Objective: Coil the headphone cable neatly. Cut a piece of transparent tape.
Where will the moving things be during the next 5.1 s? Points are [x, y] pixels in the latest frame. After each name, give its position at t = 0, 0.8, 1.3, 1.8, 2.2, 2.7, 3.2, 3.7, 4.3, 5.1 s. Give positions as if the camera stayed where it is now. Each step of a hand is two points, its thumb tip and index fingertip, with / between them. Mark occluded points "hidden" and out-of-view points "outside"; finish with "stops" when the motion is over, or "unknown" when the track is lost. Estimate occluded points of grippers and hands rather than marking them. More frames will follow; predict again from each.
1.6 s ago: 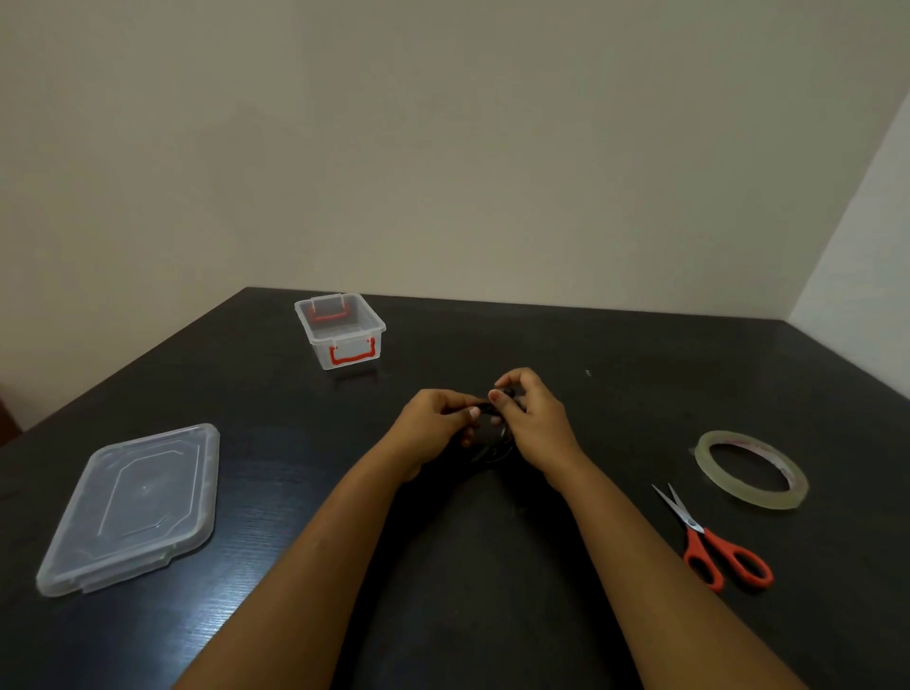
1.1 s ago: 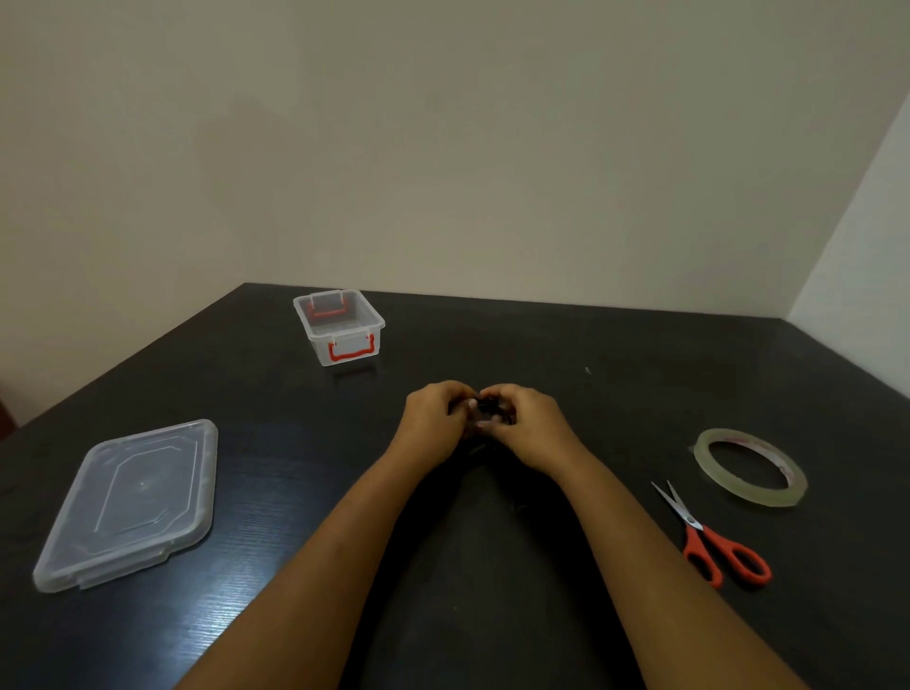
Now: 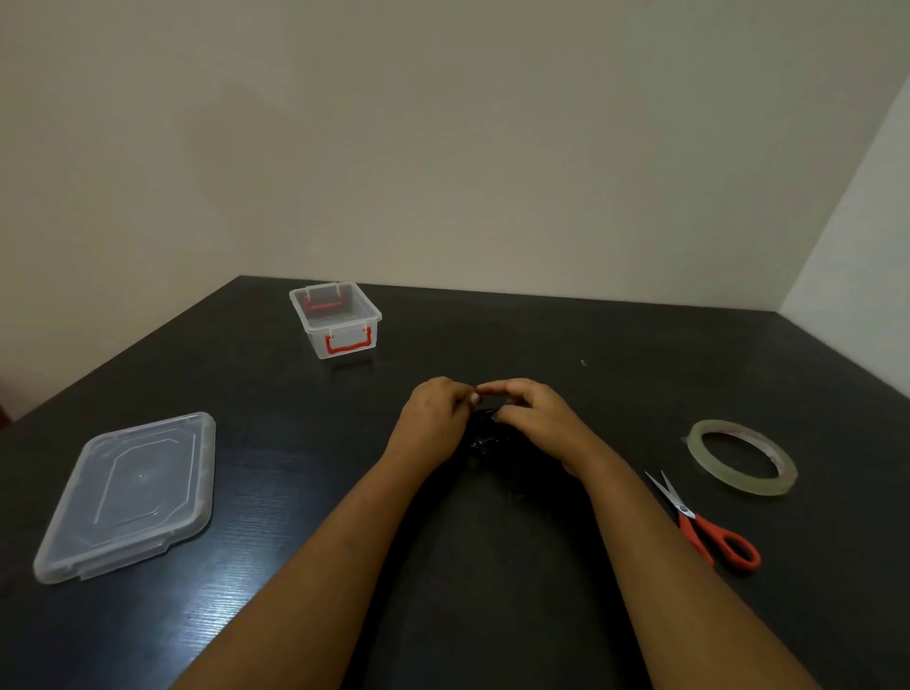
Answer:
roll of transparent tape: [741, 457] [747, 456] [696, 412] [685, 416] [666, 439] [667, 452] [655, 498] [661, 460] [628, 457] [607, 456]
left hand: [472, 391]/[478, 390] [640, 437]/[645, 446] [636, 379]/[625, 344] [622, 368]/[634, 365] [653, 434]/[635, 379] [654, 439]/[664, 441] [622, 418]/[662, 438] [642, 449]/[670, 469] [585, 400]/[626, 420] [553, 416]/[578, 426]
right hand: [493, 411]/[476, 387] [729, 477]/[725, 474] [693, 436]/[680, 404] [684, 445]/[674, 411] [646, 484]/[641, 445] [664, 449]/[667, 403] [642, 462]/[630, 426] [672, 435]/[666, 409] [625, 507]/[616, 480] [604, 490]/[598, 470]

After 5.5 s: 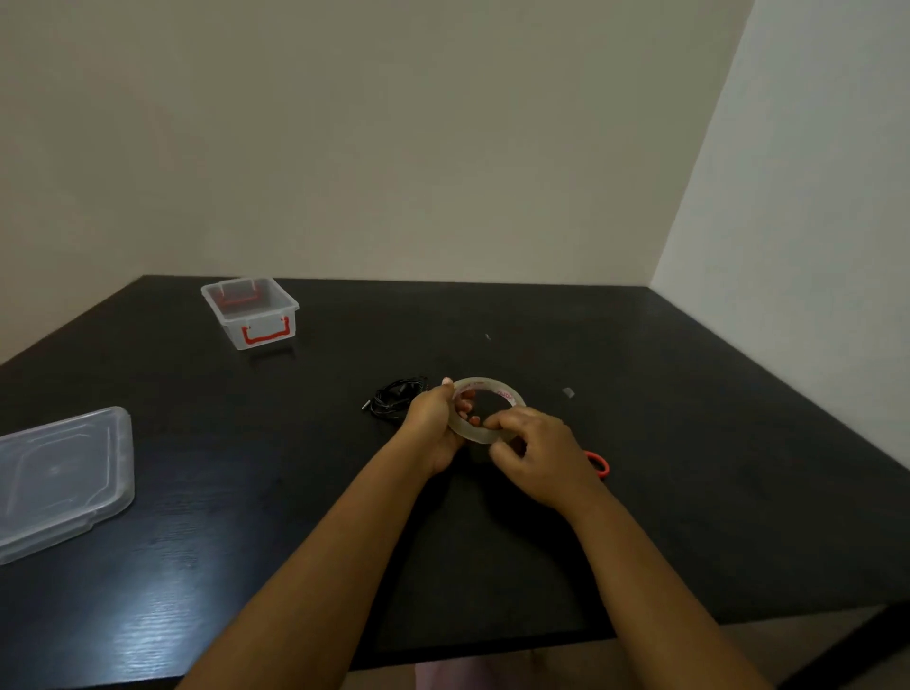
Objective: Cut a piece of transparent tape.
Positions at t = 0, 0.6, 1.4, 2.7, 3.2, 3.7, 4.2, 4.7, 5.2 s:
roll of transparent tape: [485, 410] [499, 437] [491, 416] [487, 428] [485, 428] [478, 425] [478, 421] stops
left hand: [451, 380]/[474, 391] [482, 379]/[503, 391] [454, 363]/[480, 369] [485, 394]/[489, 366] [464, 387]/[464, 381] [458, 390]/[461, 391] stops
right hand: [490, 440]/[475, 426] [506, 411]/[505, 387] [506, 401]/[520, 384] [505, 415]/[480, 420] [504, 421]/[476, 417] [498, 430]/[468, 412] [499, 422]/[473, 414] [492, 419]/[466, 409] [494, 415]/[472, 417]

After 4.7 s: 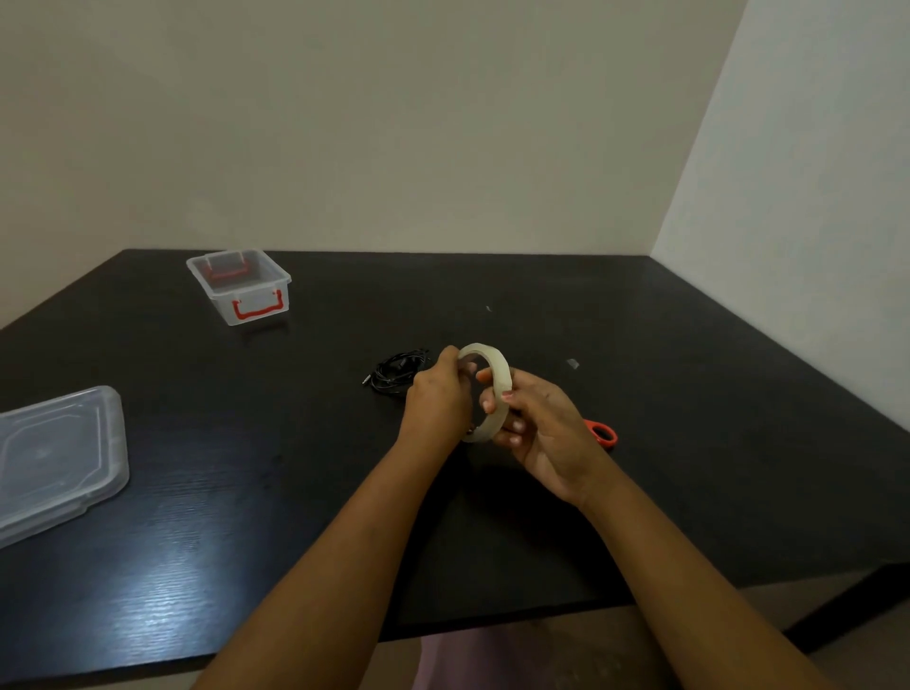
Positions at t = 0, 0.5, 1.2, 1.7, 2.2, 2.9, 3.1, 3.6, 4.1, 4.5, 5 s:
roll of transparent tape: [482, 393] [482, 390] [515, 366] [514, 390] [513, 399] [516, 403] [514, 402] [516, 403] [505, 374] stops
left hand: [467, 363]/[468, 365] [467, 361]/[466, 365] [519, 352]/[518, 327] [543, 398]/[511, 408] [543, 423]/[512, 409] [544, 434]/[516, 412] [538, 431]/[512, 415] [548, 440]/[521, 409] [539, 421]/[504, 399] [538, 418]/[508, 382] [523, 416]/[505, 367]
right hand: [499, 392]/[472, 382] [501, 387]/[479, 389] [531, 366]/[510, 357] [531, 387]/[518, 374] [532, 405]/[516, 401] [538, 412]/[520, 407] [526, 407]/[517, 405] [538, 408]/[519, 406] [531, 377]/[530, 365] [527, 367]/[522, 360] [515, 376]/[519, 365]

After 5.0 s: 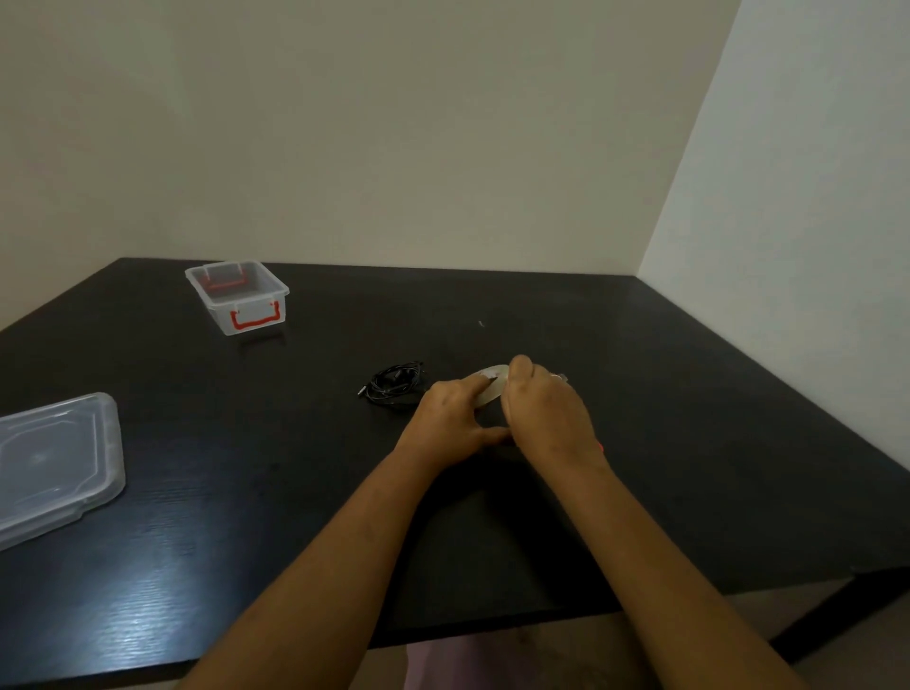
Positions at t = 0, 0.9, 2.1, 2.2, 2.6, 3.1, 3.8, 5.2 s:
roll of transparent tape: [492, 386] [502, 384] [450, 391] [453, 393] [455, 394] [470, 400] stops
red-handled scissors: [556, 454] [556, 454] [556, 437] [554, 439] [539, 409] [508, 394] [523, 392] [536, 434]
left hand: [513, 427]/[496, 380] [502, 393]/[516, 356] [439, 331]/[446, 334] [436, 331]/[443, 333] [439, 331]/[444, 334] [462, 338]/[474, 344] [473, 343]/[481, 352] [428, 328]/[466, 346]
right hand: [506, 389]/[510, 378] [515, 364]/[515, 375] [565, 455]/[571, 434] [567, 452]/[569, 434] [540, 422]/[539, 416] [495, 420]/[501, 399] [519, 417]/[525, 402] [526, 419]/[526, 416]

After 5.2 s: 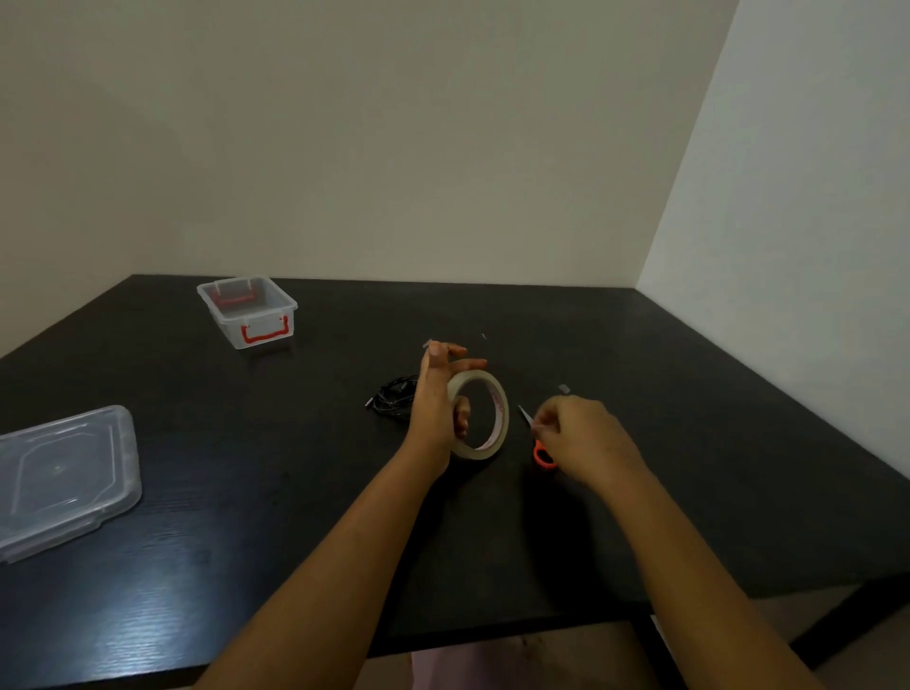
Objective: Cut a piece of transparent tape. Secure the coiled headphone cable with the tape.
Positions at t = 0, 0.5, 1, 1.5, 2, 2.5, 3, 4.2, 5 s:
black headphone cable: [394, 398] [394, 398] [394, 398] [394, 398] [394, 398] [394, 398] [403, 382] [408, 395] [408, 390]
roll of transparent tape: [475, 414] [489, 409] [598, 380] [591, 399] stops
left hand: [435, 340]/[471, 358] [427, 339]/[482, 350] [495, 379]/[498, 385] [420, 375]/[412, 358] [403, 370]/[397, 348] [414, 390]/[401, 361] [419, 402]/[415, 384] [416, 407]/[420, 391] [416, 404]/[420, 348]
right hand: [530, 428]/[530, 426] [461, 430]/[472, 376] [599, 414]/[578, 384] [453, 347]/[436, 348] [407, 373]/[397, 368] [435, 372]/[442, 362] [438, 374]/[441, 354] [426, 385]/[413, 379] [421, 376]/[411, 373]

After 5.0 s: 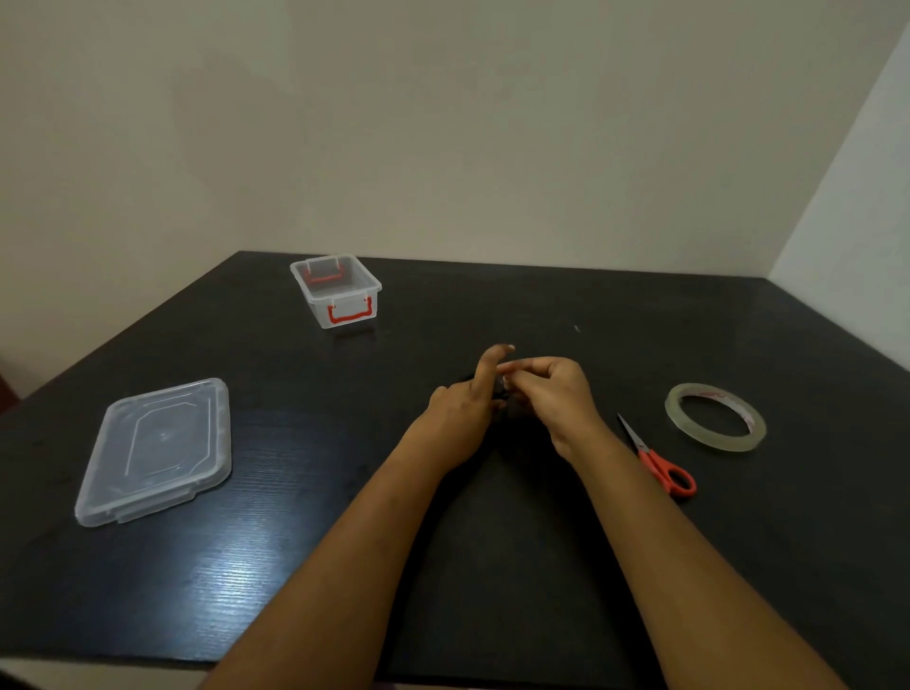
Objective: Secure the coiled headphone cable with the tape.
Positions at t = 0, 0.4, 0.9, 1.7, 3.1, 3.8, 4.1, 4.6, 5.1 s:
black headphone cable: [502, 401] [499, 398] [499, 389] [498, 379] [503, 370] [498, 358] [489, 363] [504, 363] [520, 397]
left hand: [500, 403]/[509, 341] [497, 397]/[496, 377] [495, 396]/[491, 388] [488, 379]/[496, 367] [492, 364]/[513, 344] [478, 355]/[491, 338] [468, 336]/[473, 316] [482, 359]/[491, 356] [456, 382]/[473, 354]
right hand: [507, 373]/[496, 369] [502, 381]/[493, 371] [501, 382]/[513, 361] [497, 384]/[510, 359] [498, 360]/[521, 330] [507, 350]/[527, 329] [503, 350]/[499, 330] [524, 349]/[515, 330] [537, 375]/[540, 369]

